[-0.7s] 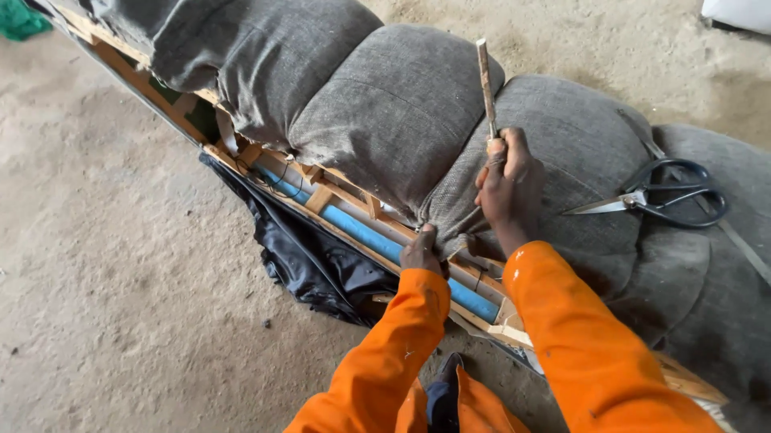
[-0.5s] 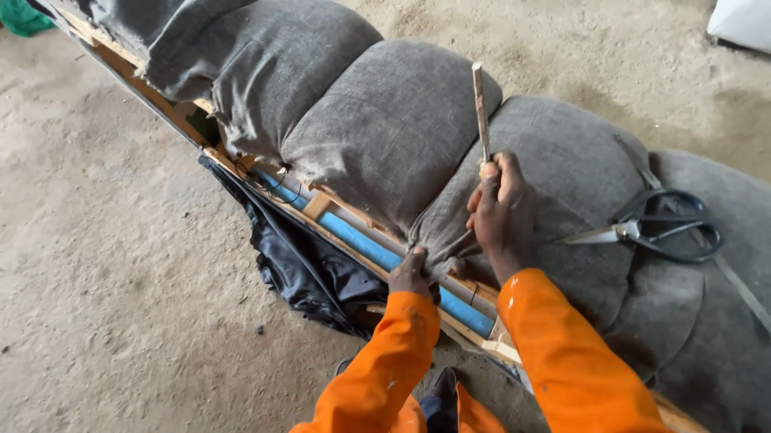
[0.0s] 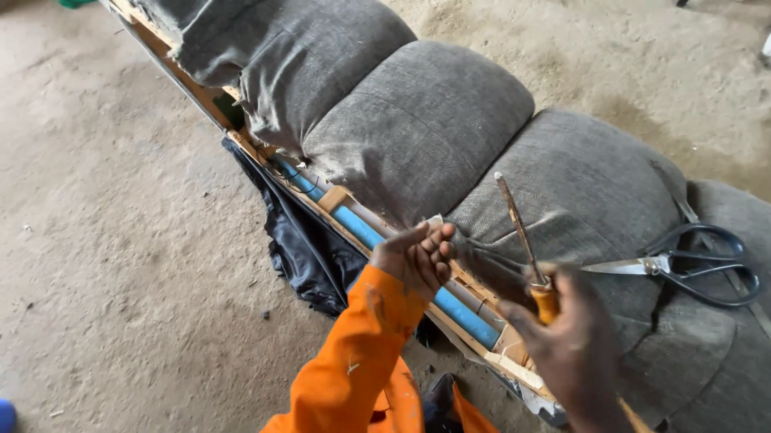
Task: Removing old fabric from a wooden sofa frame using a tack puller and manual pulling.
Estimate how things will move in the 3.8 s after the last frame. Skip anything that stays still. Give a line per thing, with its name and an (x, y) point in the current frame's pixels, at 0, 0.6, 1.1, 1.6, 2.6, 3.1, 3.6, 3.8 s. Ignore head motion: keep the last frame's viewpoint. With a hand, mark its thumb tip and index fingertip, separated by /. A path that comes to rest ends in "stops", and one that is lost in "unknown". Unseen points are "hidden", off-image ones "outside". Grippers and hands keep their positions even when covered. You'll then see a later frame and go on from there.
tack puller with orange handle: (534, 265) (503, 292) (495, 337) (500, 339) hidden hidden (521, 304) hidden
grey upholstery fabric: (464, 162) (445, 156) (448, 165) (445, 169) (444, 147) (445, 130) (445, 152) (446, 150)
left hand: (430, 228)/(448, 230) (438, 243)/(453, 257) (438, 265)/(437, 278) (396, 231)/(395, 255) (361, 129)/(364, 127) (358, 118)/(364, 123) (356, 128)/(365, 126) (357, 126)/(366, 125)
right hand: (502, 305)/(529, 280) (476, 322)/(480, 327) (491, 341)/(500, 312) (491, 343)/(495, 315) (539, 280)/(518, 249) (509, 218)/(519, 202) (516, 310)/(528, 292) (502, 330)/(495, 316)

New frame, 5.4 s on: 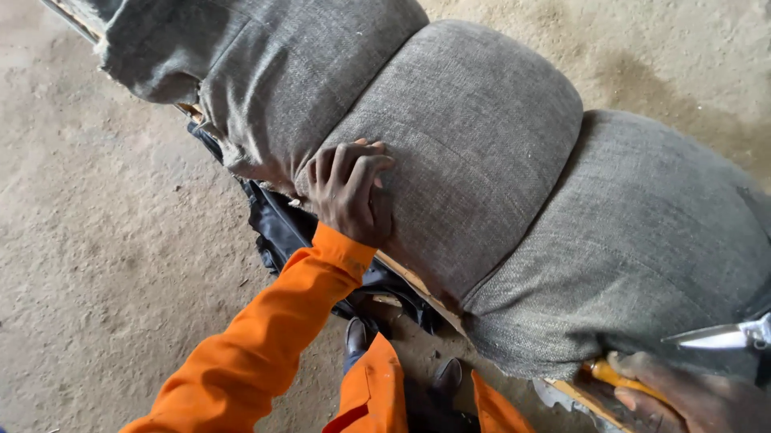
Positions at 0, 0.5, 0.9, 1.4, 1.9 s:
tack puller with orange handle: (608, 374) (578, 375) (560, 375) (499, 353) (612, 303)
grey upholstery fabric: (494, 180) (493, 166) (494, 175) (468, 182) (477, 186)
left hand: (380, 181)/(391, 166) (375, 164)/(389, 158) (375, 174)/(387, 165) (367, 181)/(380, 169) (368, 185)/(380, 170)

